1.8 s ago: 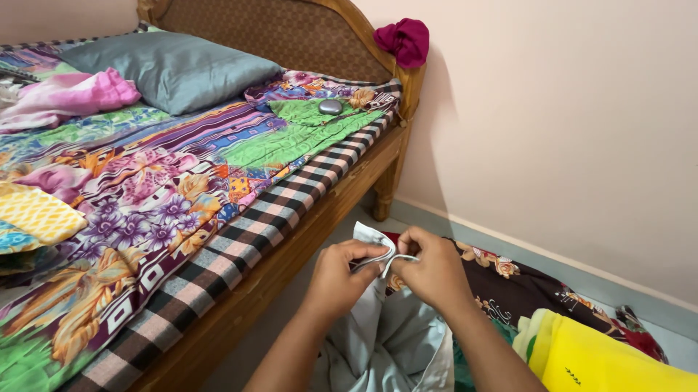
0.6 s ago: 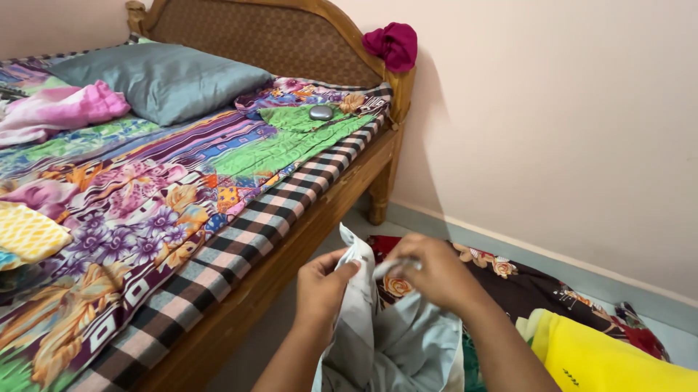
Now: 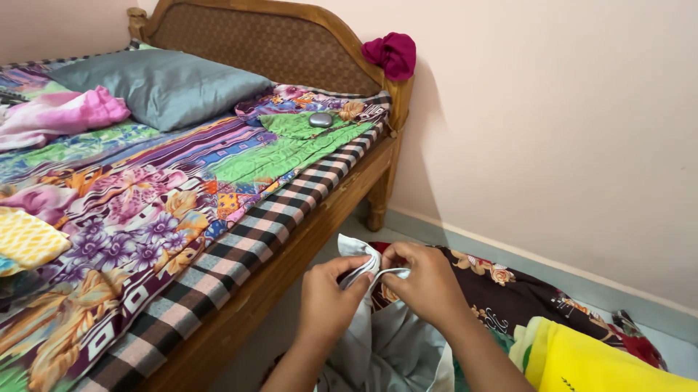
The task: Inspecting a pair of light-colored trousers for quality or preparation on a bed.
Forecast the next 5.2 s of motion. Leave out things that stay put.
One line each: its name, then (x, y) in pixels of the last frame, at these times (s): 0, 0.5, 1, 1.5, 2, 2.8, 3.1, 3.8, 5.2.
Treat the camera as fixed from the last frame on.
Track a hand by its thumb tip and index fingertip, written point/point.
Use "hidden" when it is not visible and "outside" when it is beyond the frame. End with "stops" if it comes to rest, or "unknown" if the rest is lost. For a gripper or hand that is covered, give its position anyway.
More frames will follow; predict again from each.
light grey trousers: (382, 341) (385, 344) (384, 342) (368, 336) (371, 339) (368, 340) (369, 343) (370, 343) (375, 333)
left hand: (370, 275)/(368, 260) (369, 273)/(372, 258) (363, 285)/(365, 262) (352, 264)/(352, 254) (351, 272)/(356, 268) (349, 260)/(353, 261) (359, 269)/(362, 264) (364, 271)/(366, 266) (363, 286)/(356, 275)
right hand: (383, 277)/(389, 266) (389, 273)/(395, 267) (387, 274)/(393, 265) (383, 309)/(386, 289) (397, 284)/(386, 269) (385, 291)/(375, 282) (384, 282)/(377, 270) (389, 274)/(398, 265) (397, 263)/(409, 258)

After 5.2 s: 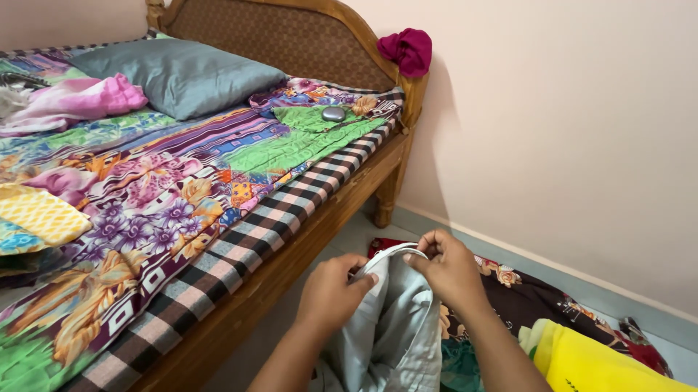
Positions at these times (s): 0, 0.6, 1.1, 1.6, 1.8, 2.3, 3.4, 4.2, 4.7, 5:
light grey trousers: (384, 327) (379, 337) (373, 339) (375, 347) (373, 347) (374, 343) (379, 330) (369, 331) (360, 313) (359, 311)
left hand: (373, 279)/(367, 269) (372, 300)/(392, 279) (374, 280)/(377, 265) (374, 284)/(378, 273) (373, 286)/(380, 278) (367, 281)/(377, 270) (335, 274)/(343, 252) (310, 270)/(308, 260) (297, 239)/(303, 255) (330, 263)/(325, 230)
right hand: (407, 257)/(420, 253) (396, 288)/(387, 266) (397, 285)/(395, 274) (388, 290)/(396, 280) (392, 288)/(397, 279) (392, 285)/(401, 269) (451, 271)/(450, 261) (465, 270)/(472, 275) (436, 246)/(428, 237) (417, 242)/(403, 236)

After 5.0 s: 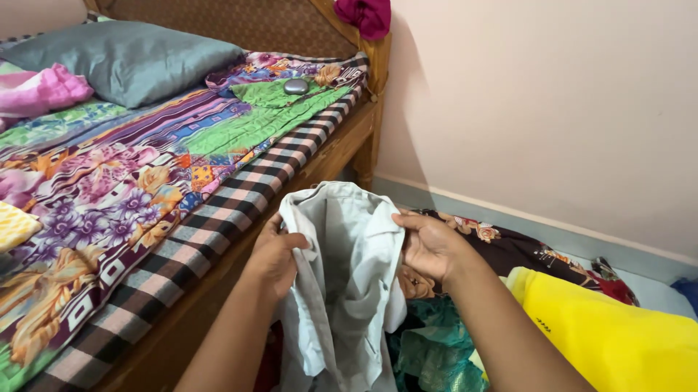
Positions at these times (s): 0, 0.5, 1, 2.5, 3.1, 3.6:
light grey trousers: (341, 289) (343, 292) (342, 290) (349, 290) (348, 289) (346, 206)
left hand: (307, 244)/(300, 211) (298, 230)/(306, 215) (281, 262)/(293, 232) (287, 236)/(283, 228) (267, 214)/(269, 211) (254, 106)/(260, 90)
right hand: (393, 214)/(379, 209) (388, 227)/(376, 224) (422, 224)/(408, 203) (427, 228)/(410, 183) (441, 214)/(436, 204) (433, 126)/(425, 111)

